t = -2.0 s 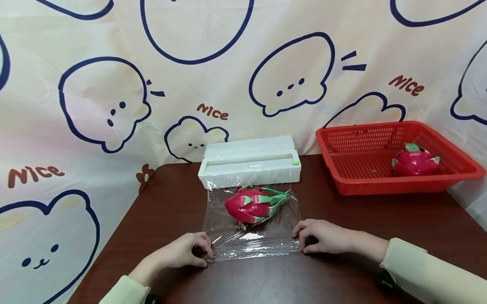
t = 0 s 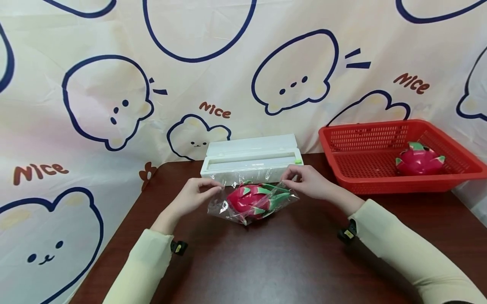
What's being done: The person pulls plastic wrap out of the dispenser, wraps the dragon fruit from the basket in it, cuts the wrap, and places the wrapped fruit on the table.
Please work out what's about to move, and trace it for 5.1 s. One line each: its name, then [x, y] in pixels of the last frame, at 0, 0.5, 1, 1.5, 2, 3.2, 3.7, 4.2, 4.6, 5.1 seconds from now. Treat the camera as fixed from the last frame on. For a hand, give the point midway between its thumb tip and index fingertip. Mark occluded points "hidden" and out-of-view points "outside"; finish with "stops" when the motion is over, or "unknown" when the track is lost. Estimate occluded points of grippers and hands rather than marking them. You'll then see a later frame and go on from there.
left hand: [217, 190] [229, 180] [233, 180] [236, 185] [232, 181] [233, 208] [231, 194] [230, 183] [231, 179] [237, 180]
right hand: [277, 183] [260, 175] [255, 182] [253, 185] [256, 178] [254, 188] [253, 188] [252, 183] stops

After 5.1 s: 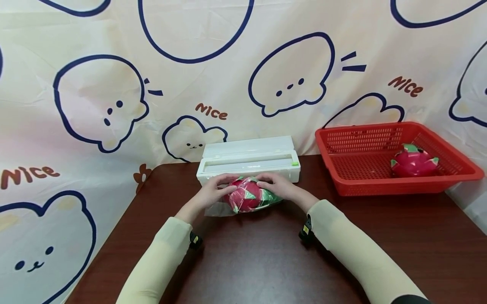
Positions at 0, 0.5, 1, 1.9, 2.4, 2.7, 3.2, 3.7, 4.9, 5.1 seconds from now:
left hand: [234, 182] [233, 180] [242, 194] [242, 192] [242, 192] [242, 192] [242, 192] [242, 192] [242, 191] [238, 187]
right hand: [251, 182] [251, 182] [251, 181] [286, 194] [283, 190] [276, 189] [272, 189] [269, 192] [251, 187] [251, 187]

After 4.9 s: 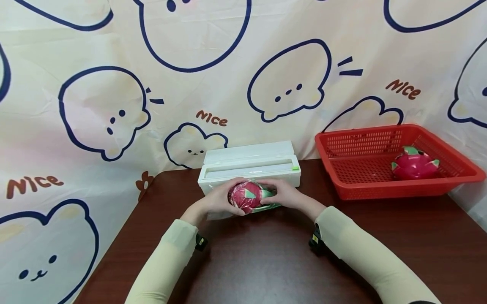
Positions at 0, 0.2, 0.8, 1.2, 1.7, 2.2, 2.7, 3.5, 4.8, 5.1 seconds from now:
left hand: [242, 196] [239, 192] [207, 197] [213, 215] [211, 202] [221, 192] [232, 195] stops
right hand: [252, 192] [252, 192] [253, 191] [253, 191] [253, 191] [253, 191] [253, 189] [253, 187] [257, 187] [269, 175]

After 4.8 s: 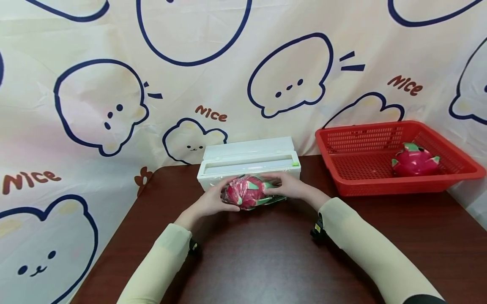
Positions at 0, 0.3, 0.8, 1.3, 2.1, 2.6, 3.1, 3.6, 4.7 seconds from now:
left hand: [234, 191] [233, 190] [229, 171] [243, 159] [260, 148] [273, 151] [282, 157] [290, 164] [286, 165]
right hand: [257, 183] [269, 171] [282, 157] [286, 162] stops

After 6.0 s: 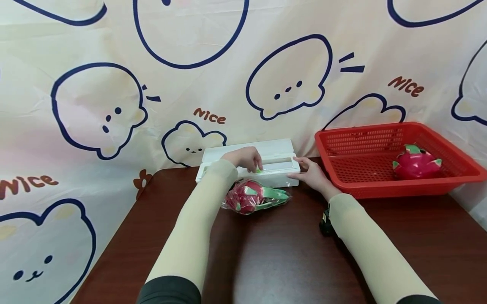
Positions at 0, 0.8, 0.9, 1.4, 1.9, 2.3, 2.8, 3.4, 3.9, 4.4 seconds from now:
small green slide cutter: [259, 171] [247, 171] [246, 171] [224, 175] [220, 174] [217, 175] [199, 176] stops
left hand: [252, 172] [244, 174] [243, 174] [221, 176] [215, 177] [211, 177] [181, 186] [192, 178] [203, 175] [205, 178]

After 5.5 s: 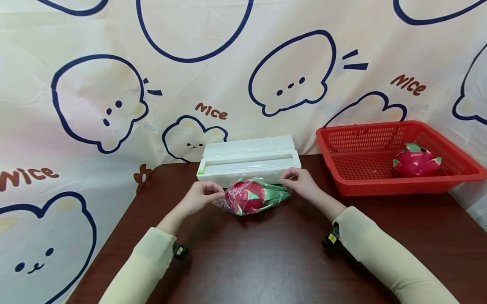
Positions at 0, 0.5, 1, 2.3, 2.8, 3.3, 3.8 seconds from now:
left hand: [219, 195] [222, 193] [228, 192] [231, 189] [216, 202] [222, 191] [227, 192]
right hand: [276, 181] [270, 187] [270, 190] [262, 196] stops

